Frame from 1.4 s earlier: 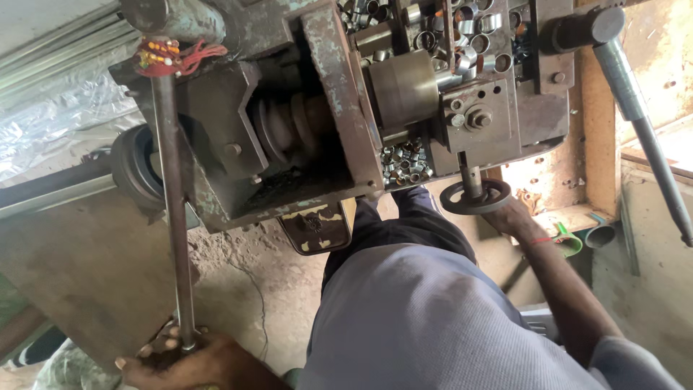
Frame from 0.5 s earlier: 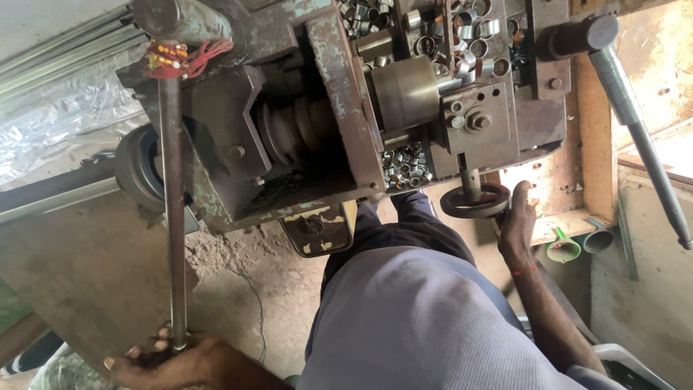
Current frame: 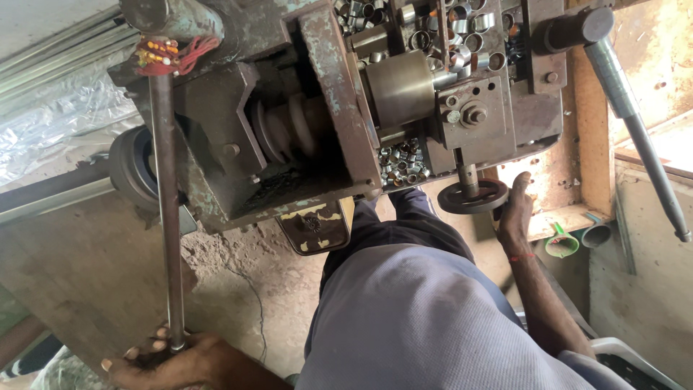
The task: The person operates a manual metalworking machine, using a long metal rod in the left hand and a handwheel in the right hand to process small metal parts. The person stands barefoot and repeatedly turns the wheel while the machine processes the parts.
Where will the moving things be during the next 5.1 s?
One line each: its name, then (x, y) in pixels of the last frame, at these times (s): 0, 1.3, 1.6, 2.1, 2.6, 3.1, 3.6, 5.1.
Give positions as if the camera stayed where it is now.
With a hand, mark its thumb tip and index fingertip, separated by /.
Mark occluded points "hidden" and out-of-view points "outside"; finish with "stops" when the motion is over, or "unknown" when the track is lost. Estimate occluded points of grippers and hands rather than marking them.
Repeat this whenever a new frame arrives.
long steel lever rod: (169, 206) (173, 220) (182, 203) (204, 212) (209, 212) (205, 200) (205, 206) (205, 207)
dark metal handwheel: (472, 196) (466, 200) (457, 204) (452, 275) stops
pile of small shiny metal rings: (463, 38) (463, 38) (463, 38) (463, 38) (441, 50) (440, 30) (430, 19) (423, 40)
left hand: (143, 350)/(112, 358) (178, 350)/(150, 357) (191, 319)/(202, 314) (238, 315)/(231, 295) (246, 313)/(239, 292) (251, 303)/(243, 281) stops
right hand: (530, 176)/(490, 197) (446, 221)/(439, 213) (489, 196)/(499, 195) (459, 107)/(480, 12) (465, 98)/outside (461, 51)/(446, 1) (447, 46)/outside (444, 58)/(431, 13)

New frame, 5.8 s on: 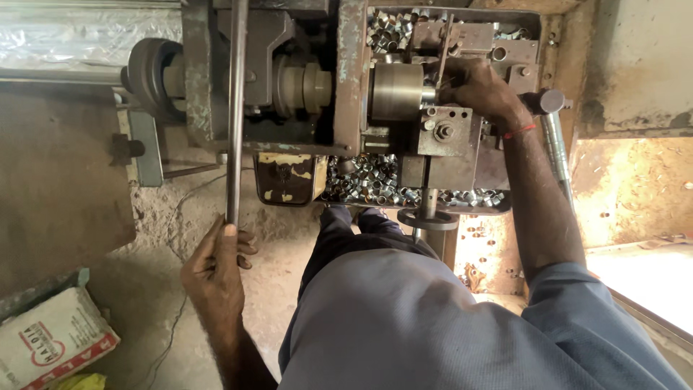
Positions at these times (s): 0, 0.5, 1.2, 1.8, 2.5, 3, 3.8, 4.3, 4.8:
long steel lever rod: (235, 119) (229, 124) (230, 123) (232, 125) (228, 123) (210, 128) (202, 115) (203, 113) (210, 115)
left hand: (228, 230)/(225, 216) (224, 235)/(222, 220) (225, 236)/(223, 221) (225, 236)/(224, 222) (222, 235)/(222, 223) (209, 240)/(209, 230) (201, 227)/(200, 224) (198, 225)/(197, 221) (205, 225)/(208, 224)
right hand: (443, 92)/(437, 75) (440, 84)/(428, 67) (442, 83)/(430, 79) (439, 84)/(430, 86) (428, 72)/(420, 56) (487, 52)/(489, 37) (450, 94)/(466, 82) (452, 106)/(466, 99) (476, 105)/(490, 91)

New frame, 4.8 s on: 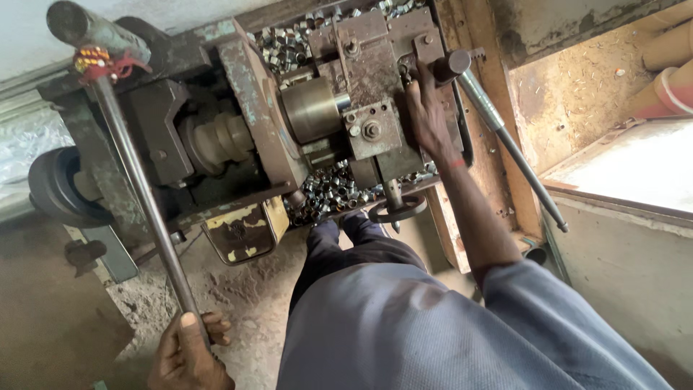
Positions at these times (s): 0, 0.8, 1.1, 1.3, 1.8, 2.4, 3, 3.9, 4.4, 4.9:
long steel lever rod: (145, 206) (171, 204) (183, 214) (173, 210) (151, 221) (136, 225) (129, 241) hidden hidden (108, 242)
left hand: (186, 318)/(191, 309) (240, 308)/(232, 289) (245, 312)/(236, 295) (237, 309)/(224, 292) (146, 355)/(160, 347) outside/(107, 369) outside/(75, 389) unknown
right hand: (412, 85)/(423, 60) (437, 225)/(447, 223) (416, 280)/(419, 281) (430, 248)/(431, 243) (404, 224)/(406, 215) (383, 217)/(376, 216) (381, 218)/(381, 214) (416, 227)/(409, 225) (424, 237)/(419, 238) (415, 225)/(410, 239)

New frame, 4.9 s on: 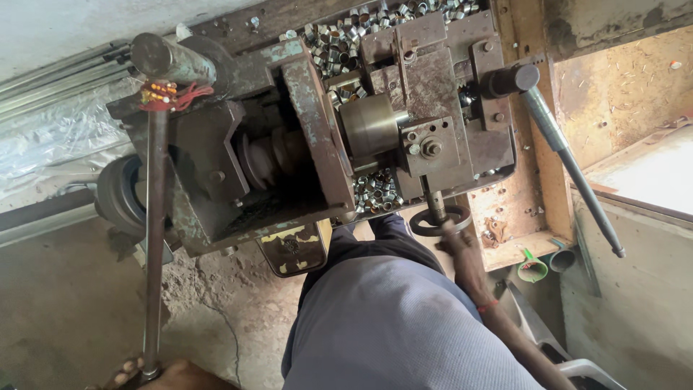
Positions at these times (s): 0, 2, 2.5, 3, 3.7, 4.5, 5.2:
left hand: (133, 378)/(101, 386) outside/(81, 380) (125, 381)/outside (118, 372)/(88, 378) (105, 370)/(92, 356) (115, 381)/(91, 380) (119, 380)/(98, 381)
right hand: (448, 227)/(440, 238) (449, 241)/(439, 249) (416, 231)/(416, 230) (415, 242)/(418, 246) (489, 205)/(457, 220) (442, 244)/(434, 253) (458, 232)/(451, 228)

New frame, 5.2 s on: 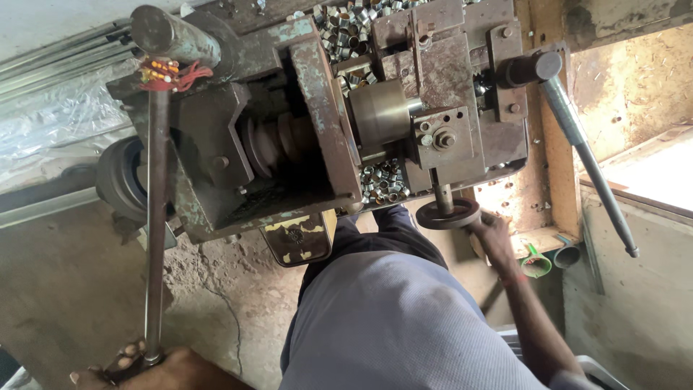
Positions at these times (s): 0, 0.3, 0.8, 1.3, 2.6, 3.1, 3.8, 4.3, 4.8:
left hand: (112, 367)/(91, 368) (108, 365)/(87, 364) (106, 364)/(83, 367) (121, 378)/(84, 373) (113, 371)/(87, 370) (109, 372)/(84, 368) (118, 385)/(86, 375) (117, 380)/(86, 371) (117, 379)/(87, 372)
right hand: (462, 224)/(455, 219) (442, 227)/(440, 232) (494, 197)/(462, 214) (413, 230)/(422, 236) (420, 233)/(416, 237) (494, 195)/(465, 220) (423, 218)/(419, 216) (442, 220)/(435, 213) (465, 214)/(460, 205)

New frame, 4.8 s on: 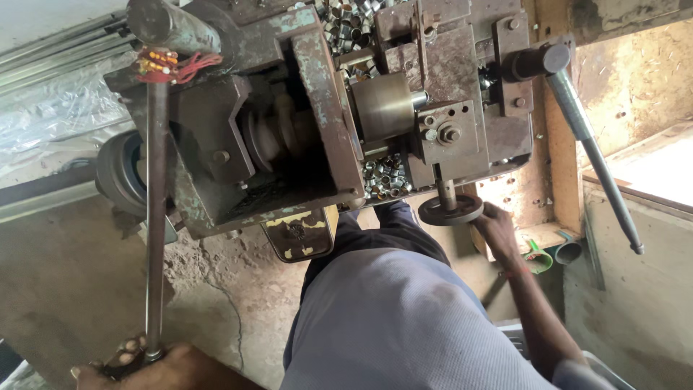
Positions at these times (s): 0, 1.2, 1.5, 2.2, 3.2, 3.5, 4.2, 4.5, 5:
left hand: (119, 378)/(89, 371) (117, 370)/(86, 369) (113, 368)/(86, 371) (132, 375)/(92, 377) (117, 379)/(88, 374) (111, 373)/(89, 367) (123, 371)/(94, 370) (140, 358)/(108, 367) (122, 352)/(97, 359)
right hand: (469, 213)/(464, 203) (480, 207)/(460, 228) (449, 206)/(457, 194) (436, 226)/(433, 219) (499, 194)/(471, 219) (498, 192)/(464, 207) (466, 227)/(458, 228) (445, 223)/(437, 213) (466, 222)/(461, 213)

